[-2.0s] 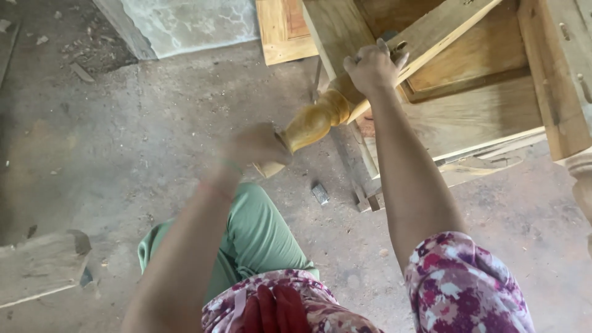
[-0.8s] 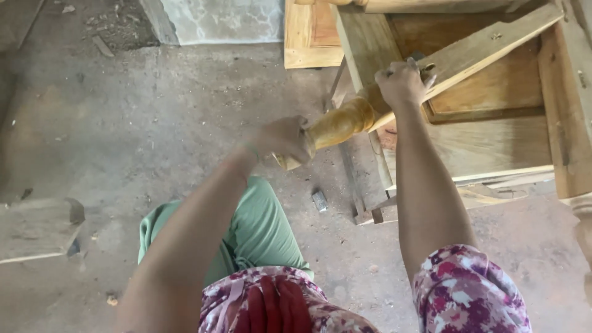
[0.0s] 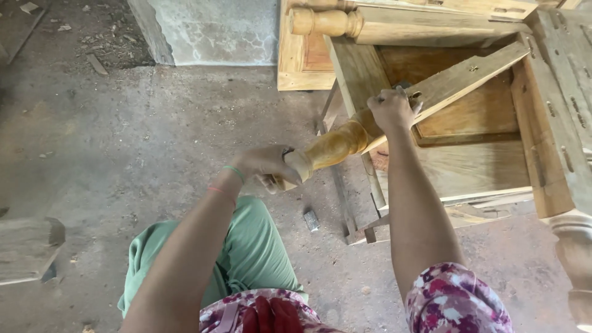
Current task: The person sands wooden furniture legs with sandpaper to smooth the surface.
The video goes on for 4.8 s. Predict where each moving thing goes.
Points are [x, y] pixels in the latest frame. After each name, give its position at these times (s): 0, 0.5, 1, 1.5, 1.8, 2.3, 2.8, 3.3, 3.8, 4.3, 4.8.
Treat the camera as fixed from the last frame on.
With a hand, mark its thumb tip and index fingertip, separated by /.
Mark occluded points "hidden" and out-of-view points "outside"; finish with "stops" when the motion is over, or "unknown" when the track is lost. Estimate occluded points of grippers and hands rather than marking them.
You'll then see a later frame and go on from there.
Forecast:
turned wooden furniture leg: [400, 109] [399, 108] [398, 108] [399, 108] [398, 107] [394, 107] [376, 116] [376, 116] [366, 110] [361, 110] [355, 113]
folded gray-green sandpaper: hidden hidden hidden hidden hidden hidden hidden [336, 227] [317, 163] [309, 161] [304, 154]
curved brown sandpaper piece: [288, 154] [290, 153] [292, 151] [293, 149] [297, 163] [305, 190] [315, 224] [303, 245] [285, 179] [278, 175] [277, 175]
left hand: [299, 182]/[302, 165] [297, 165]/[294, 148] [299, 159]/[315, 130] [298, 175]/[298, 143] [294, 157]/[314, 130] [297, 178]/[317, 155] [319, 232]/[325, 215] [312, 248]/[316, 221] [302, 190]/[288, 154] [301, 188]/[282, 152] [300, 187]/[280, 151]
right hand: [373, 100]/[377, 103] [374, 97]/[379, 101] [374, 97]/[380, 98] [374, 97]/[378, 100] [375, 94]/[380, 98] [375, 96]/[379, 97] [390, 163]/[373, 158] [330, 223]/[332, 212] [309, 157]/[316, 153] [306, 158]/[311, 157] [299, 150]/[305, 151]

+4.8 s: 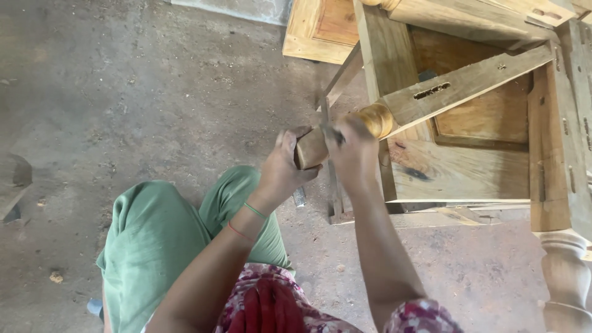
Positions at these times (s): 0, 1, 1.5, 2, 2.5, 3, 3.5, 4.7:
turned wooden furniture leg: [422, 100] [423, 98] [430, 96] [443, 107] [434, 96] [443, 95] [480, 107] [445, 102]
folded gray-green sandpaper: [332, 134] [312, 110] [318, 185] [335, 165] [328, 159] [341, 190] [388, 206] [326, 146]
curved brown sandpaper piece: [299, 154] [303, 151] [301, 150] [301, 163] [297, 152] [307, 167] [339, 194] [299, 159]
left hand: [322, 170]/[306, 128] [324, 168]/[301, 130] [319, 170]/[304, 127] [320, 174]/[307, 132] [312, 158]/[301, 132] [309, 172]/[327, 145] [361, 209]/[348, 164] [322, 173]/[304, 138]
right hand: [327, 129]/[334, 131] [323, 113]/[319, 113] [322, 186]/[323, 181] [332, 163]/[339, 165] [325, 159]/[331, 159] [336, 192]/[340, 191] [383, 207]/[396, 204] [324, 145]/[327, 140]

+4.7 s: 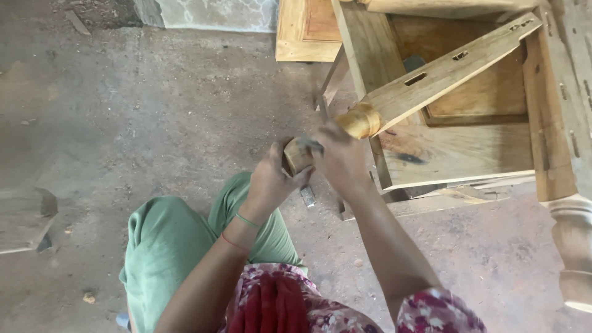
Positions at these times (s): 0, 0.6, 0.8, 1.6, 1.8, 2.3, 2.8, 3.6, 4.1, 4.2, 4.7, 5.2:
folded gray-green sandpaper: [311, 145] [310, 132] [310, 137] [317, 168] [302, 133] [296, 130] [317, 195] [319, 210] [325, 176] [320, 162] [313, 155] [327, 188]
curved brown sandpaper piece: [287, 162] [287, 163] [286, 162] [282, 163] [283, 163] [286, 162] [286, 164] [304, 141] [290, 171] [291, 169] [290, 167] [286, 167]
left hand: [311, 172]/[290, 141] [313, 173]/[291, 141] [312, 175]/[290, 140] [306, 175]/[287, 141] [309, 176]/[288, 140] [311, 178]/[290, 143] [308, 178]/[290, 139] [321, 157]/[301, 152] [304, 186]/[293, 139] [309, 184]/[292, 138] [313, 178]/[291, 139] [313, 181]/[288, 138]
right hand: [309, 145]/[311, 140] [307, 139]/[310, 135] [312, 143]/[311, 132] [315, 170]/[316, 157] [307, 137]/[307, 127] [306, 134]/[301, 131] [317, 193]/[316, 186] [313, 210]/[319, 206] [320, 175]/[331, 172] [317, 161]/[324, 157] [318, 158]/[317, 148] [325, 187]/[327, 187]

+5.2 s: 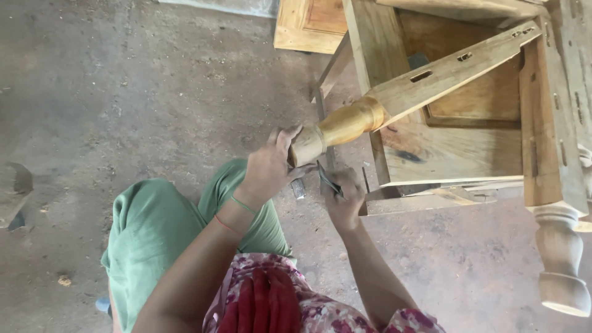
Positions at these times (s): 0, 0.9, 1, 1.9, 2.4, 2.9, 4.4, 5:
turned wooden furniture leg: [416, 88] [422, 88] [422, 88] [424, 89] [423, 91] [419, 93] [431, 106] [437, 109]
folded gray-green sandpaper: [328, 180] [334, 179] [344, 171] [340, 131] [351, 112] [347, 116] [366, 166] [380, 158]
curved brown sandpaper piece: [291, 155] [292, 158] [293, 162] hidden hidden hidden [327, 206] [325, 209]
left hand: [317, 172]/[295, 127] [313, 172]/[296, 128] [309, 173]/[296, 129] [318, 162]/[307, 137] [322, 164]/[308, 134] [317, 158]/[307, 136] [327, 204]/[342, 165] [327, 212]/[346, 167]
right hand: [326, 179]/[329, 179] [329, 177]/[333, 177] [341, 175]/[346, 167] [346, 131]/[339, 126] [362, 119]/[349, 114] [358, 116]/[348, 119] [357, 174]/[352, 170] [380, 172]/[373, 166]

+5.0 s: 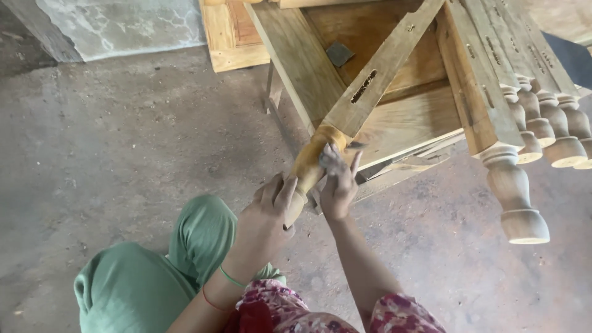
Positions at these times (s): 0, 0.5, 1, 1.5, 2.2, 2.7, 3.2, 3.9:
turned wooden furniture leg: [361, 97] [362, 97] [360, 101] [356, 107] [351, 106] [354, 101] [354, 102] [354, 107]
folded gray-green sandpaper: [328, 155] [318, 148] [311, 156] [314, 168] [308, 162] [319, 145] [325, 148] [306, 175]
left hand: [291, 226]/[292, 178] [291, 222]/[292, 179] [287, 221]/[288, 175] [283, 213]/[282, 170] [282, 213]/[281, 168] [283, 216]/[279, 168] [282, 217]/[283, 175] [294, 214]/[286, 179]
right hand: [332, 169]/[323, 165] [326, 161]/[315, 153] [320, 163]/[311, 150] [318, 168]/[313, 156] [319, 160]/[309, 155] [324, 154]/[312, 148] [335, 157]/[326, 153] [318, 179]/[305, 173]

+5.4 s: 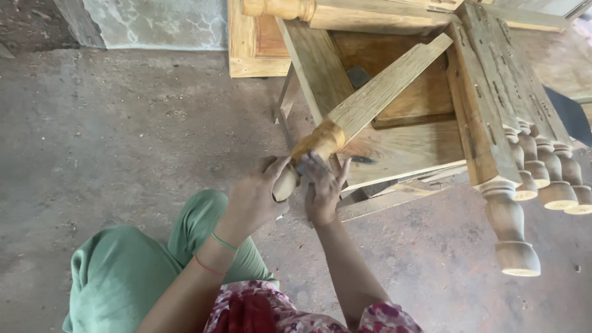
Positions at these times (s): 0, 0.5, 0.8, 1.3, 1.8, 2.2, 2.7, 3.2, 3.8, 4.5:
turned wooden furniture leg: [364, 106] [361, 105] [365, 106] [364, 103] [361, 103] [361, 105] [357, 109] [357, 109] [356, 110] [351, 107]
folded gray-green sandpaper: [304, 166] [322, 147] [316, 147] [348, 138] [305, 132] [300, 129] [297, 132] [296, 133] [298, 136] [295, 148]
left hand: [283, 201]/[287, 157] [280, 197]/[276, 165] [281, 195]/[275, 162] [280, 189]/[275, 157] [282, 188]/[273, 147] [284, 194]/[275, 138] [282, 194]/[275, 133] [288, 195]/[275, 130] [285, 194]/[279, 133] [285, 185]/[277, 126]
right hand: [315, 167]/[304, 161] [326, 151]/[322, 143] [316, 156]/[309, 147] [342, 150]/[341, 140] [309, 136]/[299, 131] [311, 133]/[303, 132] [307, 134]/[303, 135] [310, 137]/[301, 137] [299, 138]/[297, 140] [297, 147]/[291, 137]

